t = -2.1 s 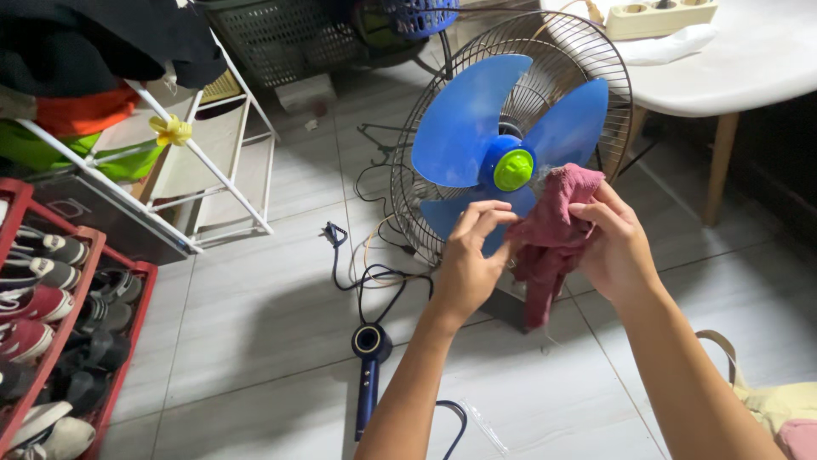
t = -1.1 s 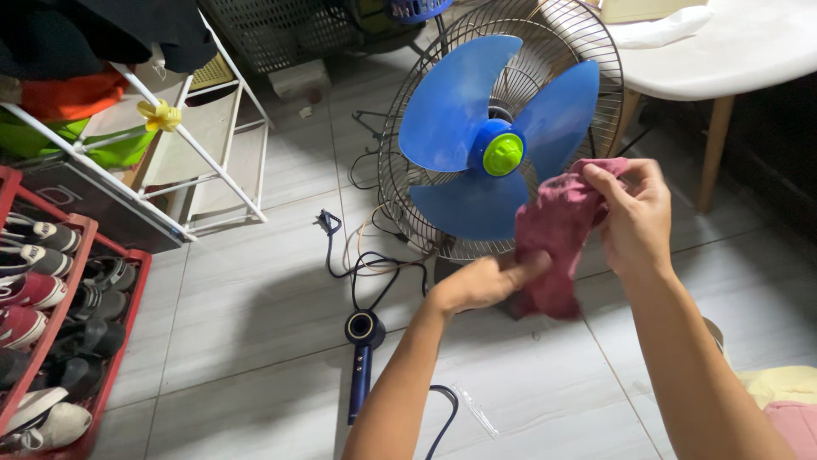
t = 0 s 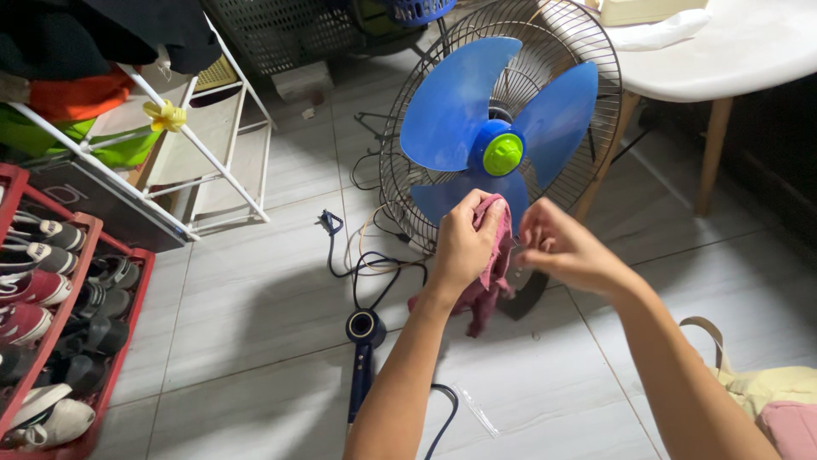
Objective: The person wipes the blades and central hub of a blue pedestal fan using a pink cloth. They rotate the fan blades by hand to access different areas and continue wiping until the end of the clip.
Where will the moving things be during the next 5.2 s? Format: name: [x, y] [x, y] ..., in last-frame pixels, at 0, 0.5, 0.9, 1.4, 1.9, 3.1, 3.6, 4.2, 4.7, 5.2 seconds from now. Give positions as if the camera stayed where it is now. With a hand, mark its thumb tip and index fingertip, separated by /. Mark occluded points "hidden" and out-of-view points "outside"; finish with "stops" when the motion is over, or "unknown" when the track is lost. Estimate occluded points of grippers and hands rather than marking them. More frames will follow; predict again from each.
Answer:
pink cloth: [492, 262] [505, 272] [536, 273] [486, 216] [458, 217] [453, 213] [448, 225] [458, 232] [443, 203] [439, 191]
left hand: [500, 201]/[499, 205] [465, 193]/[458, 199] [432, 177]/[414, 168] [396, 168]/[394, 157] [399, 167]/[395, 159] [396, 163]/[394, 153] [398, 164]/[400, 154] [393, 159]/[397, 151] [406, 167]/[403, 152] [410, 163]/[403, 150]
right hand: [517, 259]/[525, 236] [519, 261]/[522, 263] [550, 179]/[527, 173] [426, 189]/[410, 165] [441, 130]/[425, 110] [431, 137]/[401, 122] [425, 165]/[391, 141] [458, 186]/[439, 176] [409, 157]/[388, 141] [416, 118]/[395, 107]

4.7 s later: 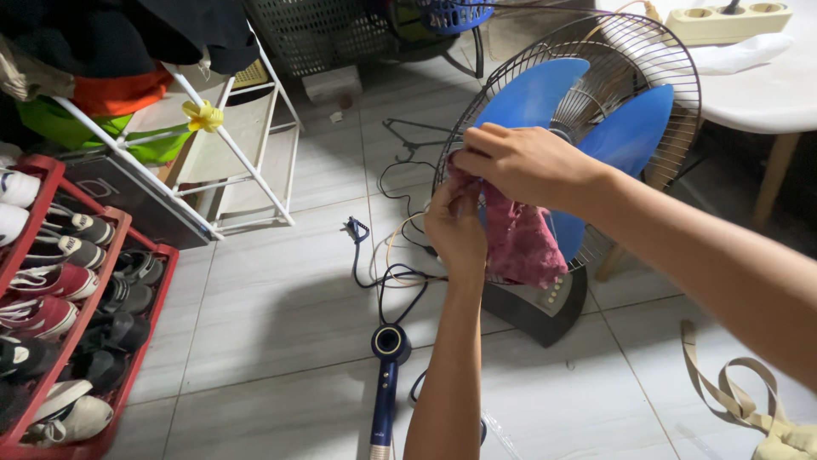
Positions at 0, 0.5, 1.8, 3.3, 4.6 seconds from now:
pink cloth: [517, 233] [513, 218] [548, 270] [533, 302] [483, 234]
left hand: [472, 189]/[469, 173] [477, 185]/[471, 171] [462, 178]/[461, 188] [474, 213]/[468, 231] [428, 212]/[458, 189]
right hand: [482, 180]/[462, 163] [493, 139]/[473, 127] [554, 234]/[568, 210] [541, 244]/[546, 229] [480, 178]/[469, 142]

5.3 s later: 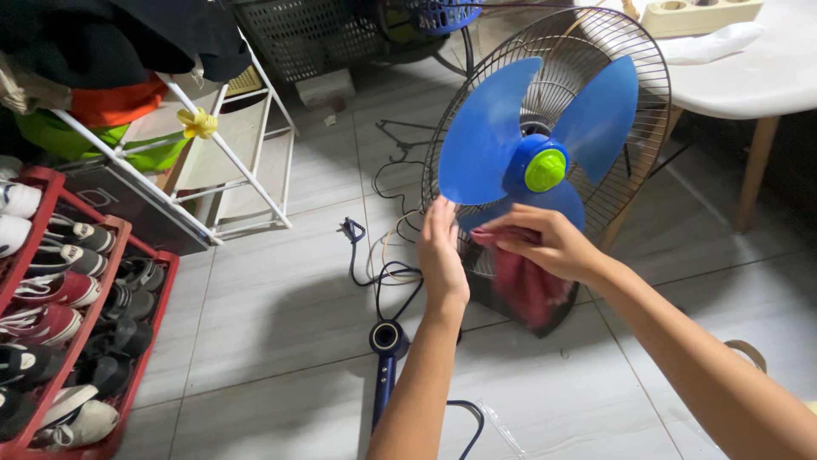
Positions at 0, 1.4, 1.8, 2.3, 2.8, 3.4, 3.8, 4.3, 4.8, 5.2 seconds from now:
pink cloth: [526, 279] [522, 207] [510, 142] [548, 200] [596, 248] [589, 291] [570, 307] [560, 314] [626, 291] [522, 216]
left hand: [433, 207]/[446, 190] [447, 194]/[437, 193] [455, 203]/[446, 199] [481, 202]/[460, 199] [559, 234]/[555, 227] [597, 241]/[613, 228] [578, 235]/[583, 231] [603, 267]/[609, 259] [498, 215]/[497, 219] [459, 186]/[451, 173]
right hand: [501, 244]/[483, 230] [505, 136]/[517, 145] [539, 79]/[524, 85] [573, 155]/[555, 130] [638, 229]/[636, 189] [649, 284]/[642, 249] [565, 325]/[558, 309] [605, 263]/[580, 256] [613, 229]/[595, 212] [515, 140]/[526, 123]

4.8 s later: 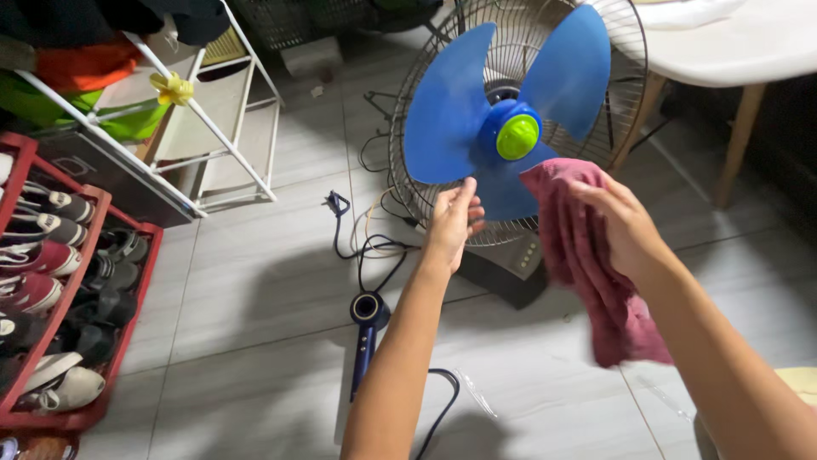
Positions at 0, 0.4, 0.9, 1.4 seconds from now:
pink cloth: [587, 256] [486, 181] [484, 209] [455, 235]
pedestal fan with blue blades: [514, 134] [498, 125] [503, 124] [486, 121]
left hand: [468, 183]/[469, 189] [426, 152]/[420, 140] [433, 147]/[414, 134] [425, 154]/[420, 135]
right hand: [576, 193]/[560, 176] [479, 101]/[490, 84] [446, 102]/[441, 89] [419, 109]/[411, 106]

